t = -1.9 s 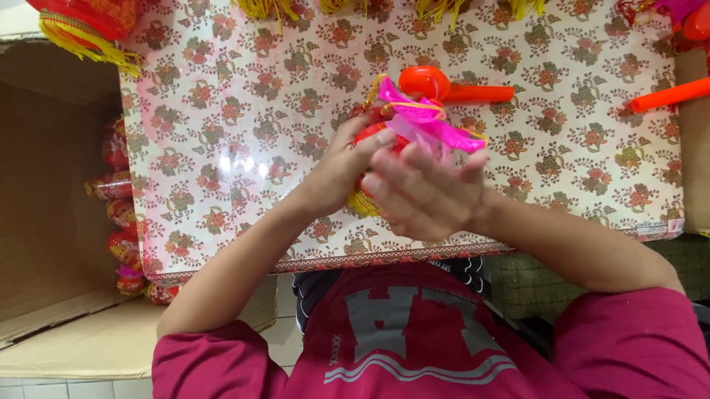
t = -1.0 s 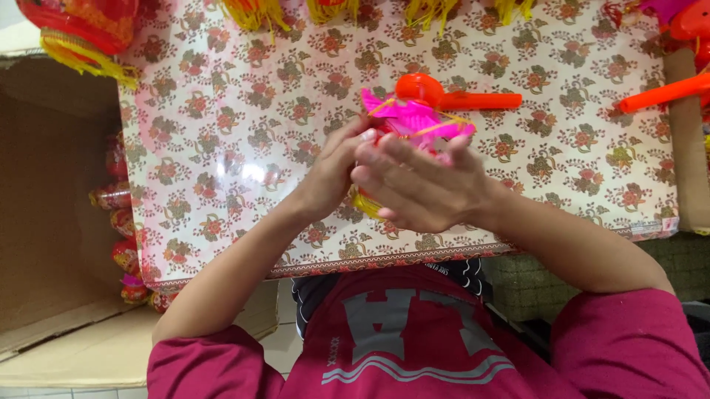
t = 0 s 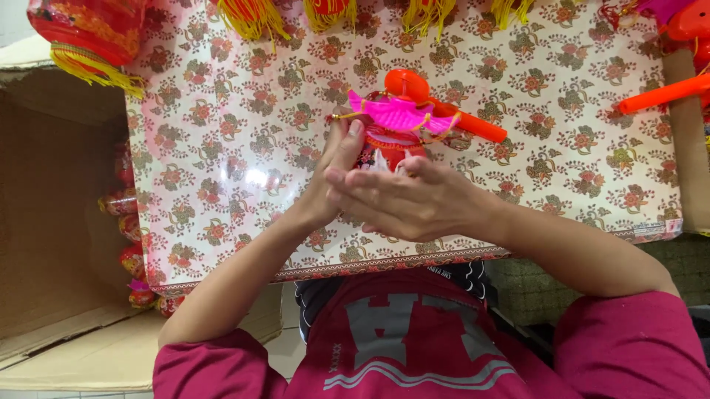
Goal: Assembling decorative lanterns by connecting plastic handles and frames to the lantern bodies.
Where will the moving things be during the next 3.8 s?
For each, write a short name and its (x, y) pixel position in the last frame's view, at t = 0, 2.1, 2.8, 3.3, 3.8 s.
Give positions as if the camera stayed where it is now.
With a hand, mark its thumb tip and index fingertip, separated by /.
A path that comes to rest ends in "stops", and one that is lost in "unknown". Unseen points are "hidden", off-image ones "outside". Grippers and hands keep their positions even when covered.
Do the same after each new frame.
red lantern with pink roof: (390, 144) (327, 102) (275, 91) (277, 89) (255, 83)
orange plastic lantern handle: (472, 124) (427, 115) (388, 83) (406, 81) (435, 49)
left hand: (356, 126)/(378, 124) (320, 94)/(314, 61) (291, 95)/(280, 46) (273, 92)/(275, 52) (251, 74)/(244, 42)
right hand: (360, 205)/(334, 197) (444, 108)/(430, 103) (402, 122)/(405, 105) (415, 102)/(425, 93) (475, 44)/(456, 53)

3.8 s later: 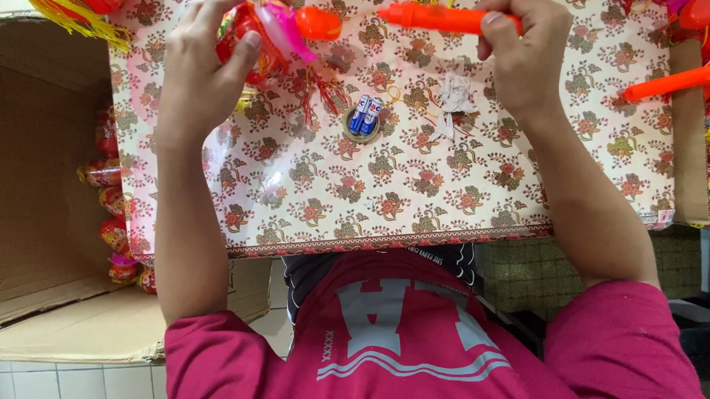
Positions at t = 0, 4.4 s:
left hand: (254, 31)/outside outside
right hand: (491, 17)/(470, 26) (606, 125)/(582, 74)

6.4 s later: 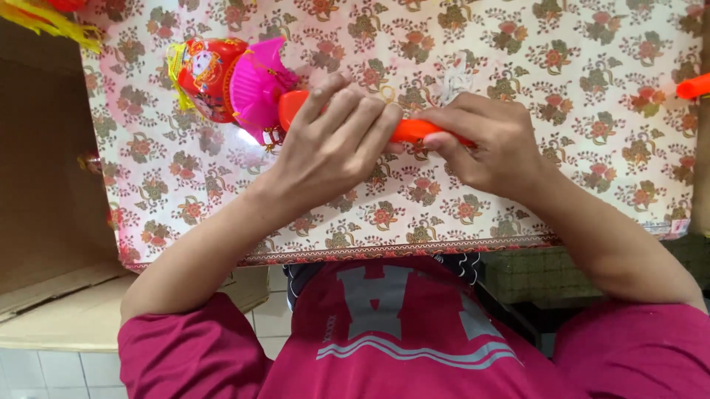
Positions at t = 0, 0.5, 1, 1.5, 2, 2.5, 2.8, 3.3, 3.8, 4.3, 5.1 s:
orange plastic lantern handle: (419, 131) (428, 138) (425, 121) (418, 122) (414, 116) (410, 118) (406, 122) (410, 120) (461, 98) (454, 94) (343, 132)
left hand: (397, 118)/(393, 105) (400, 153)/(390, 121) (388, 136)/(378, 102) (371, 126)/(372, 107) (385, 130)/(376, 101) (390, 130)/(377, 104) (387, 128)/(368, 111) (390, 129)/(370, 107) (367, 108)/(343, 88) (376, 78)/(360, 47) (323, 136)/(363, 120)
right hand: (427, 138)/(415, 116) (414, 152)/(423, 130) (464, 128)/(451, 110) (454, 138)/(442, 102) (442, 122)/(447, 100) (430, 122)/(432, 99) (432, 114)/(439, 109) (420, 126)/(429, 103) (444, 103)/(474, 91) (451, 111)/(463, 91) (377, 133)/(369, 84)

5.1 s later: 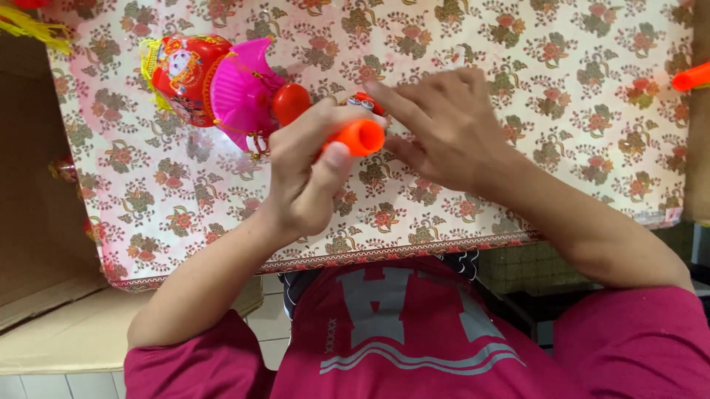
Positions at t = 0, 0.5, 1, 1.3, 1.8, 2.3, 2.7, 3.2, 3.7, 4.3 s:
orange plastic lantern handle: (355, 140) (383, 125) (387, 118) (390, 118) (350, 105) (386, 125) (377, 114) (390, 115) (349, 126) (348, 125)
blue and white AA battery: hidden hidden hidden hidden hidden hidden (437, 113) (413, 108) (382, 99) hidden
left hand: (337, 146)/(373, 125) (390, 142)/(396, 110) (395, 129)/(400, 93) (394, 130)/(400, 93) (355, 120)/(361, 88) (383, 133)/(393, 98) (393, 124)/(383, 91) (388, 129)/(395, 82) (368, 125)/(380, 85) (362, 135)/(365, 97)
right hand: (380, 135)/(373, 85) (378, 122)/(388, 117) (463, 127)/(490, 113) (462, 125)/(488, 113) (394, 124)/(392, 84) (389, 97)/(398, 97) (459, 129)/(469, 107) (436, 115)/(421, 92) (390, 111)/(372, 103) (396, 116)/(411, 80)

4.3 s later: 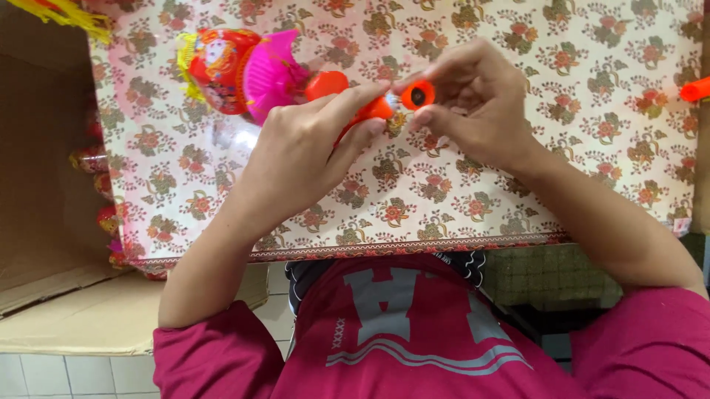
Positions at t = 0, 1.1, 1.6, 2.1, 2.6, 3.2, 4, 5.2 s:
orange plastic lantern handle: (366, 114) (369, 144) (382, 139) (387, 128) (386, 128) (388, 128) (393, 127) (397, 129)
left hand: (379, 123)/(383, 89) (395, 153)/(389, 133) (410, 164)/(378, 125) (401, 137)/(389, 111) (398, 137)/(378, 113) (402, 137)/(378, 112) (406, 148)/(379, 113) (387, 113)/(376, 130)
right hand: (411, 109)/(427, 76) (404, 146)/(404, 127) (401, 154)/(408, 118) (412, 145)/(421, 109) (411, 149)/(422, 112) (415, 146)/(424, 111) (424, 141)/(437, 110) (424, 143)/(429, 112)

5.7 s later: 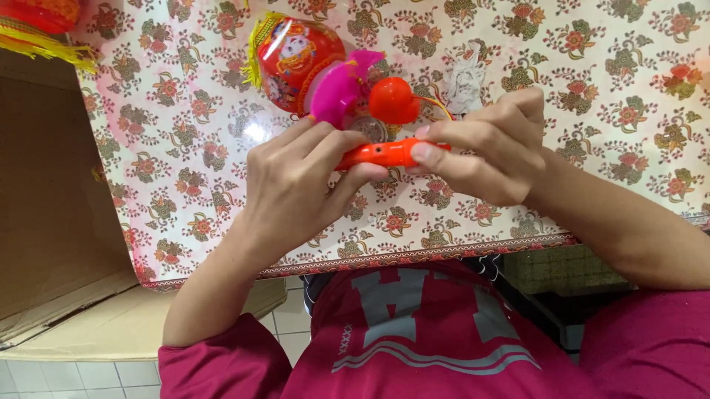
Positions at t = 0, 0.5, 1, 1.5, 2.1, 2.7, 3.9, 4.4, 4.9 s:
orange plastic lantern handle: (379, 154) (386, 160) (392, 165) (386, 168) (388, 165) (388, 166) (386, 166) (385, 155) (389, 158)
left hand: (387, 165)/(361, 148) (389, 177)/(394, 127) (392, 177)/(399, 160) (399, 175)/(390, 167) (390, 176)/(392, 163) (393, 178)/(387, 165) (400, 183)/(375, 168) (396, 169)/(384, 139) (395, 167)/(384, 143)
right hand: (412, 164)/(417, 146) (436, 154)/(419, 149) (424, 170)/(422, 147) (411, 176)/(411, 152) (418, 175)/(414, 147) (414, 174)/(412, 149) (415, 175)/(412, 149) (407, 164)/(410, 124) (405, 159)/(419, 132)

